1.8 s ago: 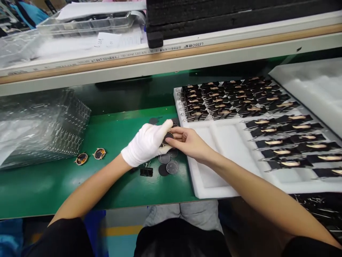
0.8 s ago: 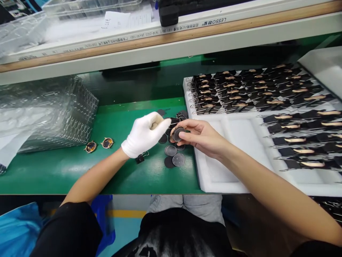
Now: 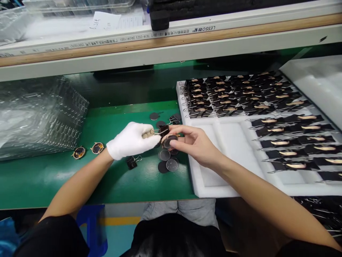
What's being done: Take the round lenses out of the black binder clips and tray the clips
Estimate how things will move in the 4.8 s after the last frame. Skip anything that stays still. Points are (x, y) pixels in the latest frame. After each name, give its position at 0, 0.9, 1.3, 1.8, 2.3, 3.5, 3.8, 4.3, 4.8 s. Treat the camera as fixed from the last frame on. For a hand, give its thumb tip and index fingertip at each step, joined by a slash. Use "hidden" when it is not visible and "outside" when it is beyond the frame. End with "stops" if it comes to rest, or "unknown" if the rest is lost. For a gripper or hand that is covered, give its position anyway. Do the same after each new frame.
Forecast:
gold watch case with dark round lens: (169, 141) (158, 128) (149, 118) (151, 121) (150, 126) (158, 114) (163, 131) (159, 123) (148, 134)
black binder clip: (163, 130) (135, 124) (139, 127) (141, 127) (143, 128) (151, 110) (161, 123) (166, 119) (156, 129)
black binder clip: (132, 163) (132, 163) (132, 163) (132, 163) (132, 163) (130, 167) (133, 144) (132, 135) (136, 135)
left hand: (171, 137)/(158, 142) (137, 89)/(136, 104) (148, 98)/(146, 104) (145, 102)/(144, 106) (145, 102)/(144, 105) (156, 166)/(151, 159) (148, 131)/(147, 137) (143, 99)/(141, 107) (142, 105)/(141, 110)
right hand: (183, 142)/(184, 136) (172, 129)/(172, 122) (160, 123)/(157, 114) (164, 125)/(157, 117) (161, 130)/(158, 121) (161, 117)/(170, 105) (170, 125)/(173, 117) (167, 116)/(176, 104) (160, 139)/(164, 123)

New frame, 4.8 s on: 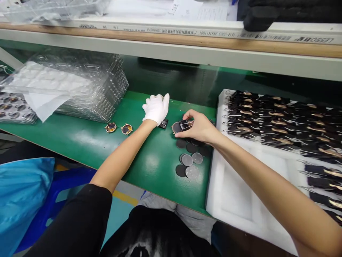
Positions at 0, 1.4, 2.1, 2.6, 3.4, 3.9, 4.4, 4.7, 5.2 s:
gold watch case with dark round lens: (177, 128) (172, 126) (177, 121) (196, 136) outside (320, 213) (340, 223) outside outside
black binder clip: (185, 125) (178, 126) (183, 126) (206, 140) outside (341, 221) outside outside outside
black binder clip: (164, 124) (166, 124) (169, 116) (189, 135) (327, 220) (300, 205) (313, 212) hidden hidden
left hand: (180, 97)/(175, 101) (175, 98)/(172, 101) (180, 91)/(190, 103) (201, 116)/(195, 136) (203, 119)/(207, 129) (200, 116)/(203, 127) (194, 125)/(202, 126) (181, 156)/(187, 147) (142, 134)/(132, 120)
right hand: (188, 136)/(197, 122) (182, 131)/(186, 125) (188, 117)/(187, 128) (206, 151)/(205, 150) outside outside outside (275, 178)/(270, 168) (228, 132)/(214, 125)

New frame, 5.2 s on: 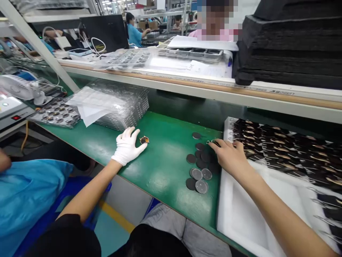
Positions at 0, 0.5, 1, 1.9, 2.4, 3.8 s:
gold watch case with dark round lens: (144, 141) (169, 144) (190, 143) (254, 138) (211, 155) (226, 151)
black binder clip: (213, 143) (213, 143) (214, 142) (215, 139) (202, 148) (213, 157)
black round disc: (191, 158) (191, 157) (193, 143) (262, 138) (216, 154) (229, 150)
left hand: (159, 144)/(153, 131) (183, 149)/(184, 138) (205, 152)/(207, 135) (235, 140)/(220, 140) (211, 148)/(206, 157) (219, 169)/(205, 168)
right hand: (236, 151)/(223, 144) (204, 161)/(205, 158) (210, 145)/(208, 141) (272, 142)/(267, 142) (221, 160)/(219, 156) (233, 156)/(235, 150)

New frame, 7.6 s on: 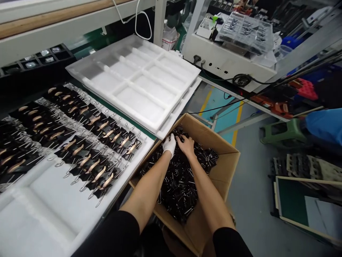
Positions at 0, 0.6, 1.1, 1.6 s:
handful of black binder clips: (178, 137) (180, 144) (189, 167) (187, 179)
right hand: (192, 139)/(195, 136) (192, 143)/(195, 140) (200, 167)/(202, 161) (195, 181)/(196, 177)

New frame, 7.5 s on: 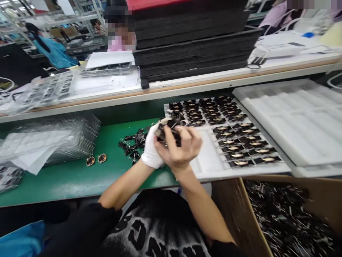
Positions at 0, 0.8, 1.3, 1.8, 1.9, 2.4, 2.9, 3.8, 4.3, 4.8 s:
gold watch case with dark round lens: (151, 158) (151, 158) (151, 158) (151, 158) (151, 158) (151, 158) hidden hidden (141, 144) hidden
handful of black binder clips: (135, 145) (143, 143) (147, 146) (146, 147) (147, 146) (150, 142) stops
handful of black binder clips: (170, 135) (139, 122) (148, 132) (151, 143) (152, 142) (158, 137) stops
left hand: (176, 122)/(187, 124) (144, 147)/(150, 144) (147, 141)/(150, 142) (138, 127)/(150, 130) (141, 128)/(152, 131) (154, 150)/(151, 148) (161, 166)/(162, 155) (157, 154)/(159, 155) (152, 151)/(155, 152) (202, 141)/(202, 143)
right hand: (169, 139)/(176, 130) (154, 150)/(152, 141) (161, 158)/(166, 148) (164, 167)/(172, 153) (166, 168)/(171, 154) (174, 177)/(169, 163) (174, 177)/(171, 163) (160, 179)/(164, 163) (154, 189)/(157, 170) (152, 190)/(146, 190)

